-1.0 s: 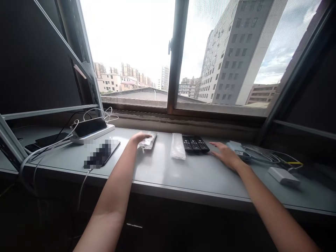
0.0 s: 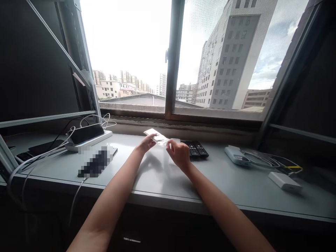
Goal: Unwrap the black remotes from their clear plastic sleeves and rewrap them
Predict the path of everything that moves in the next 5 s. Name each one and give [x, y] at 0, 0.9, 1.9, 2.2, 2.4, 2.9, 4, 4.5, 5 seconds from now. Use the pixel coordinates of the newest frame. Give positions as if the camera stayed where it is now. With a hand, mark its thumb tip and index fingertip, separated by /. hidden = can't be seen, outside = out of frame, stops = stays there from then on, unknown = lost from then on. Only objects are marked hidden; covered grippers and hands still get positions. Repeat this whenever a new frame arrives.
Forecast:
black remote control: [156, 136] [160, 137] [165, 139] [167, 139] [164, 137] [161, 138] [160, 140] [151, 143] [156, 141]
clear plastic sleeve: [156, 137] [161, 138] [165, 139] [166, 139] [163, 137] [160, 137] [158, 140] [149, 142] [154, 139]
left hand: [157, 134]/[157, 134] [163, 137]/[164, 138] [164, 136]/[168, 137] [165, 136]/[170, 139] [162, 135]/[168, 136] [157, 135]/[162, 134] [153, 136]/[161, 134] [146, 134]/[152, 131] [144, 133]/[156, 133]
right hand: [169, 143]/[168, 146] [170, 144]/[172, 150] [170, 144]/[171, 148] [173, 143]/[172, 143] [171, 143]/[172, 146] [169, 144]/[174, 150] [171, 146]/[171, 151] [163, 152]/[159, 150] [167, 146]/[163, 144]

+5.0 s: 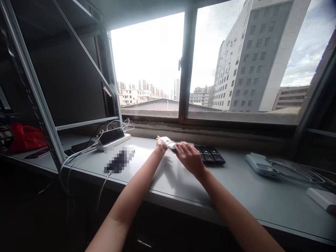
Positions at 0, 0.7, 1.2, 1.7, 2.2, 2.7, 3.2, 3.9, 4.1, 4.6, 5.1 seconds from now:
black remote control: [170, 143] [168, 144] [214, 146] [232, 151] [228, 153] [226, 152] [225, 153] [221, 151] stops
clear plastic sleeve: [167, 142] [160, 132] [167, 135] [186, 148] [190, 150] [191, 151] [192, 152] [192, 151] [191, 152] stops
left hand: [158, 136]/[169, 136] [162, 134]/[166, 132] [168, 137]/[171, 136] [183, 144]/[183, 142] [190, 152]/[192, 146] [193, 155]/[195, 147] [191, 156]/[193, 153] [195, 158]/[197, 156] [191, 153]/[191, 151] [188, 154]/[182, 144] [187, 148]/[181, 139]
right hand: [180, 149]/[175, 147] [179, 155]/[173, 152] [235, 156]/[231, 151] [244, 159]/[233, 153] [233, 162]/[227, 160] [233, 162]/[228, 161] [230, 157]/[228, 152] [220, 149]/[220, 147] [219, 149]/[219, 149] [219, 149]/[221, 149] [221, 151]/[221, 149]

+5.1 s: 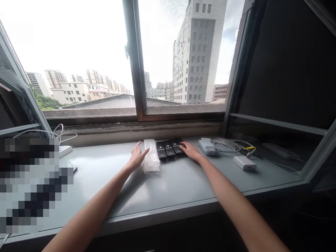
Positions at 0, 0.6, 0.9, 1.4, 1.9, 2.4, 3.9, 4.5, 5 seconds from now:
clear plastic sleeve: [151, 155] [151, 157] [151, 156] [151, 156] [151, 157] [151, 157] [151, 157] [145, 149] [127, 149]
left hand: [148, 150]/[141, 142] [148, 155]/[144, 148] [149, 154]/[144, 147] [144, 148]/[140, 147] [122, 156]/[125, 143] [124, 157]/[128, 146] [130, 158]/[136, 148] [133, 147]/[136, 147] [116, 141]/[139, 144]
right hand: [180, 145]/[181, 143] [181, 146]/[182, 143] [181, 145]/[181, 143] [188, 141]/[185, 140] [199, 140]/[193, 138] [199, 140]/[194, 139] [158, 163]/[157, 164] [148, 147]/[146, 149] [136, 159]/[133, 161]

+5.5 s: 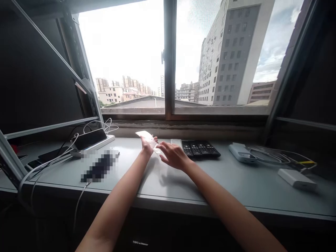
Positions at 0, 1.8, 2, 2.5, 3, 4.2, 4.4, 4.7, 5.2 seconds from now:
black remote control: [212, 149] [162, 149] [163, 150] [163, 146] [160, 151] [170, 140] [175, 137] [175, 134] [173, 140]
clear plastic sleeve: [149, 140] [138, 142] [139, 142] [147, 137] [151, 144] [170, 136] [175, 135] [175, 132] [173, 139]
left hand: [139, 136]/[151, 134] [125, 142]/[133, 135] [126, 140]/[136, 134] [139, 134]/[151, 132] [143, 138]/[153, 136] [167, 133]/[175, 138] [170, 134]/[178, 140] [170, 133]/[180, 140] [173, 139]/[174, 141]
right hand: [164, 153]/[157, 149] [171, 154]/[168, 149] [168, 155]/[166, 150] [166, 151]/[170, 144] [159, 160]/[161, 145] [174, 148]/[168, 139] [173, 146]/[174, 133] [172, 144]/[173, 133] [176, 145]/[172, 139]

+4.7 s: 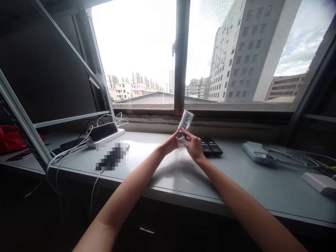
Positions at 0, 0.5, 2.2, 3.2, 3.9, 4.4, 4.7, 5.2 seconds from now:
black remote control: [184, 129] [182, 135] hidden [150, 139] stops
clear plastic sleeve: [184, 127] [182, 134] hidden [147, 139] stops
clear plastic sleeve: [188, 139] [188, 139] [188, 139] [188, 139] [188, 139] [186, 146] [182, 137] [170, 130]
left hand: [179, 128]/[189, 135] [182, 135]/[183, 137] unknown
right hand: [181, 139]/[182, 128] [184, 141]/[180, 134] [185, 144]/[180, 146] [186, 145]/[190, 145] [186, 162]/[179, 151] [182, 143]/[180, 145] [180, 137]/[177, 139] [181, 145]/[174, 140]

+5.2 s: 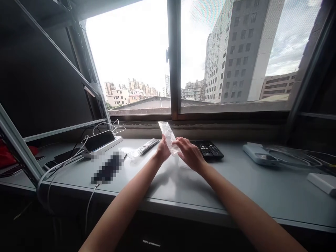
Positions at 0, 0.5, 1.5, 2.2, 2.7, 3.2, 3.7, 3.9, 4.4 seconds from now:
clear plastic sleeve: [169, 137] [171, 140] [165, 141] [160, 143] [166, 138] [155, 135] [148, 135] stops
black remote control: [216, 150] [216, 150] [216, 150] [213, 150] [212, 146] [198, 134] [169, 148] [170, 149] [175, 146]
left hand: [163, 134]/[176, 133] [167, 135]/[178, 135] [162, 134]/[172, 134] [155, 135]/[165, 135] [163, 132]/[170, 133] [148, 131]/[158, 128] [139, 134]/[150, 128] [137, 135]/[148, 130] [141, 135]/[150, 130]
right hand: [181, 151]/[173, 147] [183, 149]/[174, 146] [178, 152]/[171, 144] [211, 149]/[210, 146] [216, 152]/[215, 146] [200, 141]/[200, 135] [176, 157]/[171, 150] [177, 158]/[172, 150] [180, 155]/[176, 147]

